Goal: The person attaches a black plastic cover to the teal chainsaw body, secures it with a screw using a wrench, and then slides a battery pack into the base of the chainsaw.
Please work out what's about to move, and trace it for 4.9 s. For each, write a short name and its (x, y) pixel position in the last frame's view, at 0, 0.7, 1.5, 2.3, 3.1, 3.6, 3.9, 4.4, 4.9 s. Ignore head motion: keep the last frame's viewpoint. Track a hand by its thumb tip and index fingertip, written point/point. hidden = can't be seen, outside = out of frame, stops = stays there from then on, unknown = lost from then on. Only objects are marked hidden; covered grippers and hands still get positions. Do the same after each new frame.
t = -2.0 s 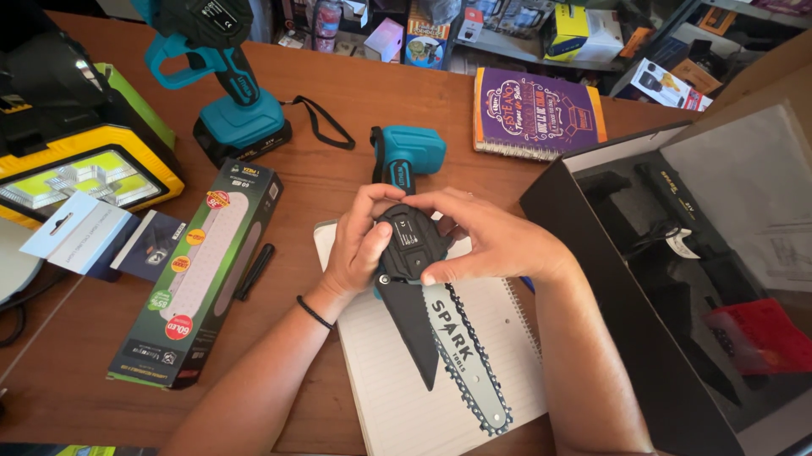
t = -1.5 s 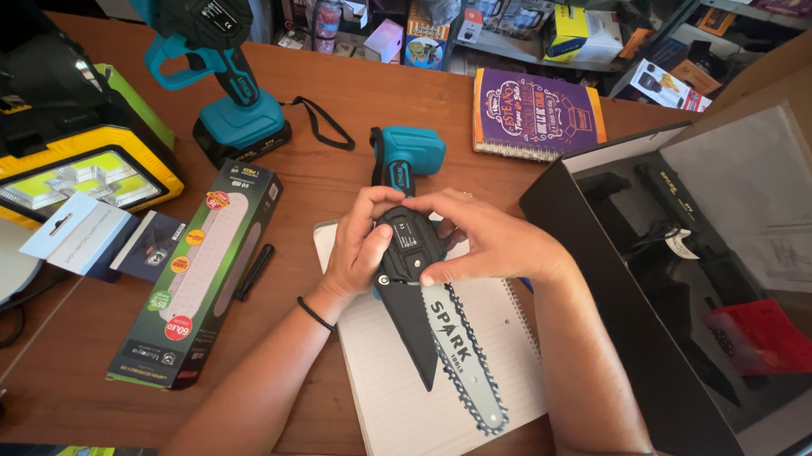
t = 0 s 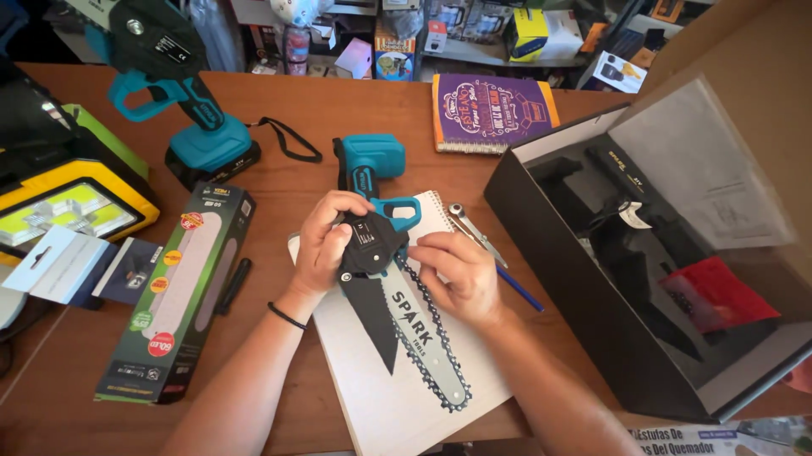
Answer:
small silver nut: hidden hidden hidden hidden hidden hidden hidden (458, 223) (378, 255)
left hand: (348, 224)/(365, 214) (351, 221)/(373, 215) (352, 225)/(374, 218) (365, 233)/(385, 218) (366, 233)/(388, 226) stops
right hand: (420, 257)/(409, 254) (424, 248)/(411, 228) (429, 248)/(405, 233) (433, 247)/(410, 233) (496, 207)/(492, 191) (490, 240)/(487, 235) (486, 242)/(482, 235) (463, 230)/(457, 217) (390, 249)/(372, 245)

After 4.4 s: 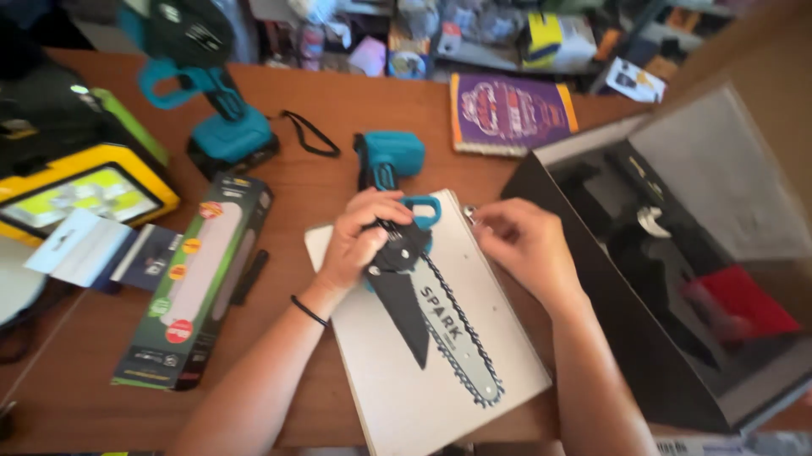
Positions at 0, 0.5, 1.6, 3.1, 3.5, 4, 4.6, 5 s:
small silver nut: (477, 224) (399, 253) stops
right hand: (481, 232)/(476, 218) (411, 247)/(394, 243) (404, 258)/(401, 254) (406, 261)/(402, 254) (404, 259)/(406, 254) (411, 256)/(400, 251) (405, 262)/(404, 254) (403, 259)/(399, 255)

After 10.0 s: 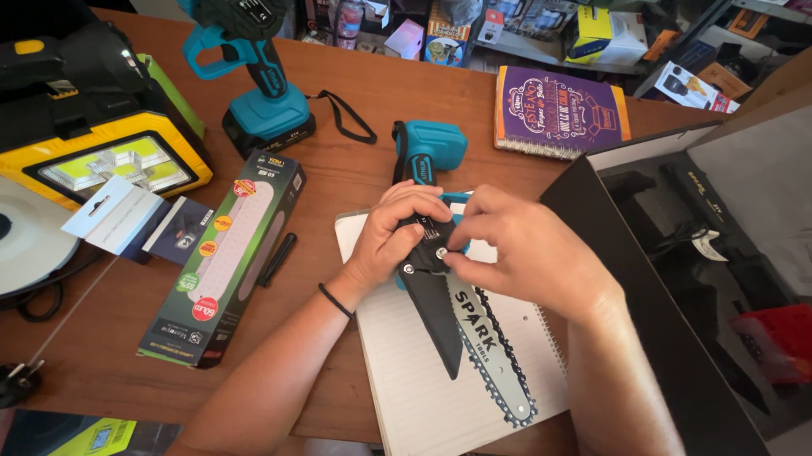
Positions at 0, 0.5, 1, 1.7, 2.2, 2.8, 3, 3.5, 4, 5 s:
silver socket wrench: hidden hidden hidden (527, 234) (527, 234) (532, 209) (496, 235) (485, 250) (486, 247) (503, 229)
right hand: (451, 259)/(456, 249) (446, 266)/(438, 239) (450, 261)/(445, 251) (596, 176)/(607, 149) (544, 246)/(547, 250) (553, 231)/(540, 219) (523, 252)/(517, 239) (540, 241)/(517, 246) (539, 242)/(516, 246) (551, 228)/(534, 221)

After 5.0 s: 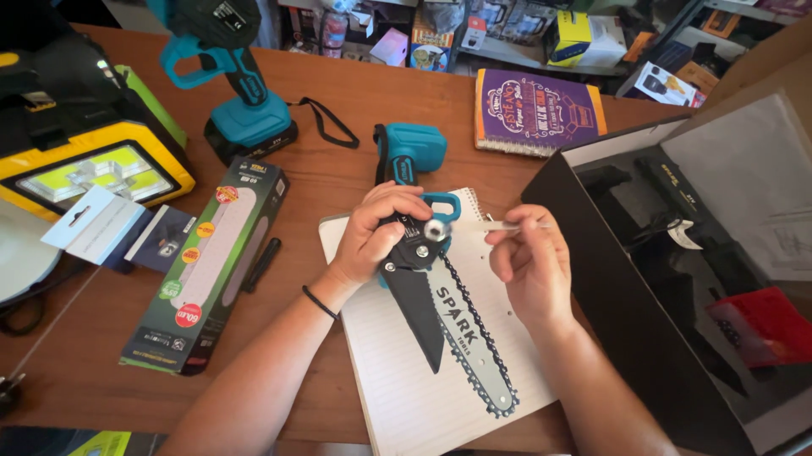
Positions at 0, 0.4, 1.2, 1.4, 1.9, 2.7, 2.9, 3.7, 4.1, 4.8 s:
silver socket wrench: (482, 227) (477, 238) (475, 248) (473, 257) (463, 289) (472, 269) (459, 288) (452, 293) (463, 264) (478, 242)
right hand: (530, 224)/(513, 218) (524, 228)/(505, 230) (517, 252)/(501, 248) (497, 272)/(494, 257) (472, 328)/(465, 305) (500, 294)/(486, 276) (470, 329)/(460, 310) (458, 346)/(450, 322) (485, 303)/(474, 285) (534, 238)/(515, 234)

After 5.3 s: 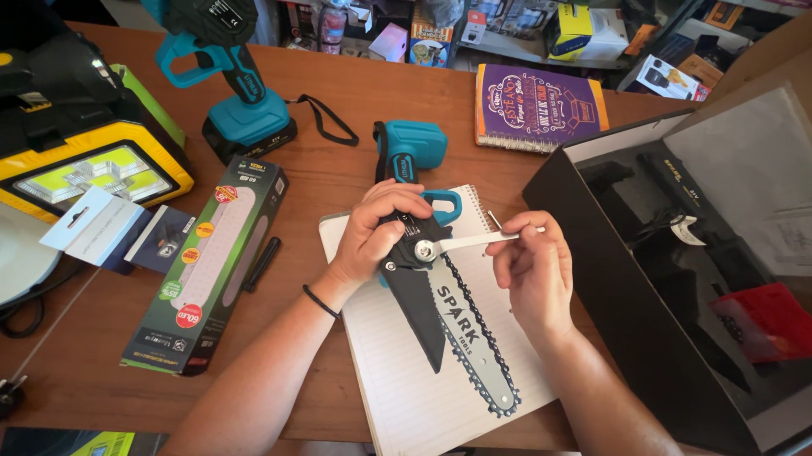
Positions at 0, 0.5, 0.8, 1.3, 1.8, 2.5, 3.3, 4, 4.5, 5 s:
silver socket wrench: (475, 241) (472, 240) (473, 240) (469, 267) (457, 284) (477, 256) (490, 246) stops
right hand: (530, 232)/(511, 230) (524, 233)/(506, 229) (529, 244)/(513, 230) (514, 276)/(500, 283) (480, 337)/(466, 312) (507, 316)/(490, 270) (554, 255)/(521, 255) (555, 254)/(523, 256) (551, 252)/(520, 257) (560, 249)/(527, 252)

